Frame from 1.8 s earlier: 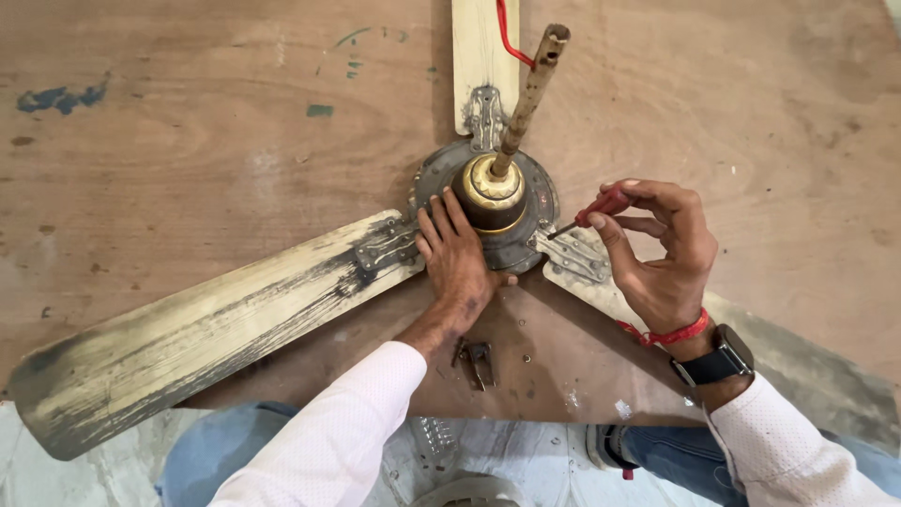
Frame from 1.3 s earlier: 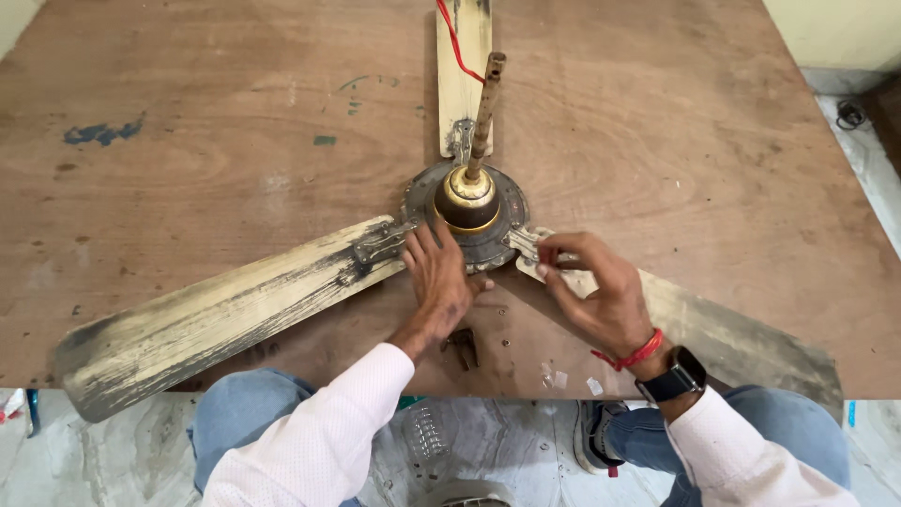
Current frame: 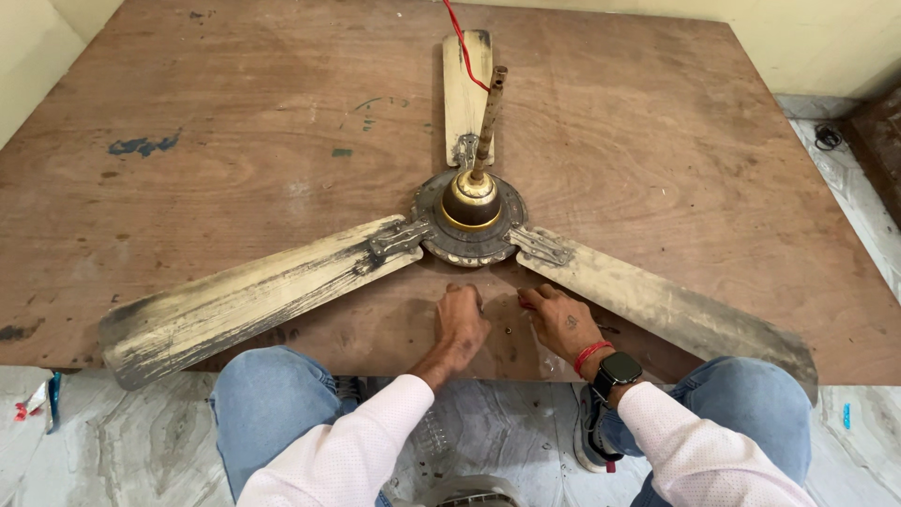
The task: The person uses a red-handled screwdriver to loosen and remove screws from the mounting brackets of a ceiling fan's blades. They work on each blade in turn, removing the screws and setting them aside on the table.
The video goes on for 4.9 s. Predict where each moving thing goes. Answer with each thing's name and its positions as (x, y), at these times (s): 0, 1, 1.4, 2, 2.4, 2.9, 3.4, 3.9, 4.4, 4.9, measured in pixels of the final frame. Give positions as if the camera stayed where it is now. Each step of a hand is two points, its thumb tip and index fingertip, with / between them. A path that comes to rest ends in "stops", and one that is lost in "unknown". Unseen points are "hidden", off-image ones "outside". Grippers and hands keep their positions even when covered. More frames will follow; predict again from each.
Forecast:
red-handled screwdriver: (532, 303) (602, 348) stops
metal shackle clamp with rubber roller: hidden (451, 263) (452, 261) (442, 270) (447, 269) (454, 269) (460, 268) (474, 262) (476, 256) (459, 195)
metal bolt: (454, 319) (454, 319) (454, 319) (454, 315) (459, 307) (464, 297) (480, 293) (500, 287) (511, 288) (549, 233)
left hand: (471, 325)/(478, 309) (443, 245)/(449, 241) (458, 247)/(452, 232) (460, 289)/(447, 275) (454, 289)/(441, 273) (453, 283)/(446, 270) (468, 276)/(466, 267) (492, 271)/(489, 257) (505, 266)/(504, 251) (469, 205)/(474, 194)
right hand: (533, 315)/(522, 294) (515, 320)/(511, 313) (510, 308)/(507, 300) (509, 303)/(503, 294) (501, 294)/(500, 287) (497, 288)/(492, 277) (496, 278)/(490, 269) (506, 264)/(499, 253) (513, 260)/(503, 250) (552, 217)/(543, 203)

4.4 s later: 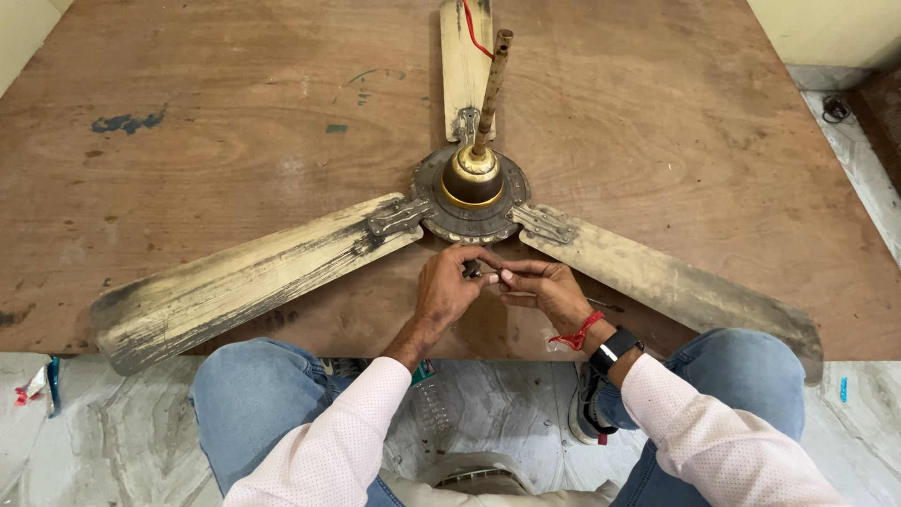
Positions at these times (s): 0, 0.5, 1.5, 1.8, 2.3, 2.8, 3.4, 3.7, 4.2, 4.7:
metal shackle clamp with rubber roller: (472, 268) (455, 214) (506, 4) (512, 13) (514, 20) (511, 17) (524, 23) (527, 22) (525, 39) (522, 39)
metal bolt: (496, 272) (524, 218) (496, 157) (495, 150) (508, 139) (548, 65) (548, 18) (550, 11) (547, 27) (541, 37)
red electrical wire: (472, 31) (472, 31) outside outside outside outside outside outside outside outside
left hand: (500, 279)/(499, 265) (465, 224)/(470, 215) outside (509, 3)/outside (511, 18)/outside (508, 20)/outside (513, 37)/outside (515, 36)/outside (517, 51)/outside (517, 47)/(527, 2)
right hand: (509, 276)/(500, 268) (541, 230)/(533, 219) (518, 183)/(508, 174) (516, 177)/(507, 169) (530, 165)/(522, 156) (564, 96)/(563, 86) (558, 55)/(558, 44) (559, 48)/(559, 36) (557, 60)/(555, 46) (551, 66)/(549, 54)

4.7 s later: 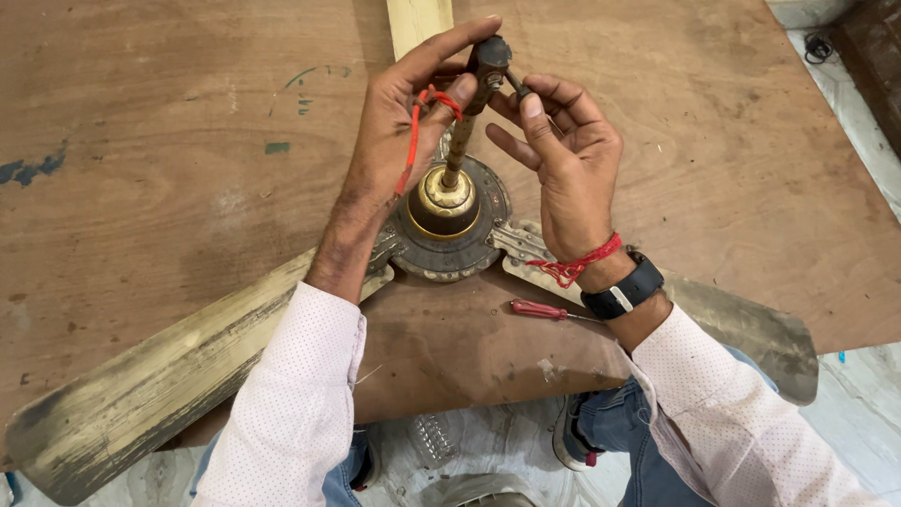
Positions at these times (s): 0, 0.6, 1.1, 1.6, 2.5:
metal shackle clamp with rubber roller: (487, 70) (474, 53) (481, 54) (489, 52) (492, 52)
metal bolt: (517, 86) (511, 92) (485, 118) (485, 114) (477, 126)
red electrical wire: (420, 107) (392, 48) (405, 60) (421, 66) (432, 63)
left hand: (481, 81)/(489, 21) (469, 66)/(469, 13) (477, 70)/(478, 18) (482, 70)/(463, 7) (488, 69)/(484, 37)
right hand: (530, 102)/(525, 82) (528, 113)/(527, 95) (500, 144)/(498, 123) (494, 135)/(495, 120) (486, 145)/(486, 128)

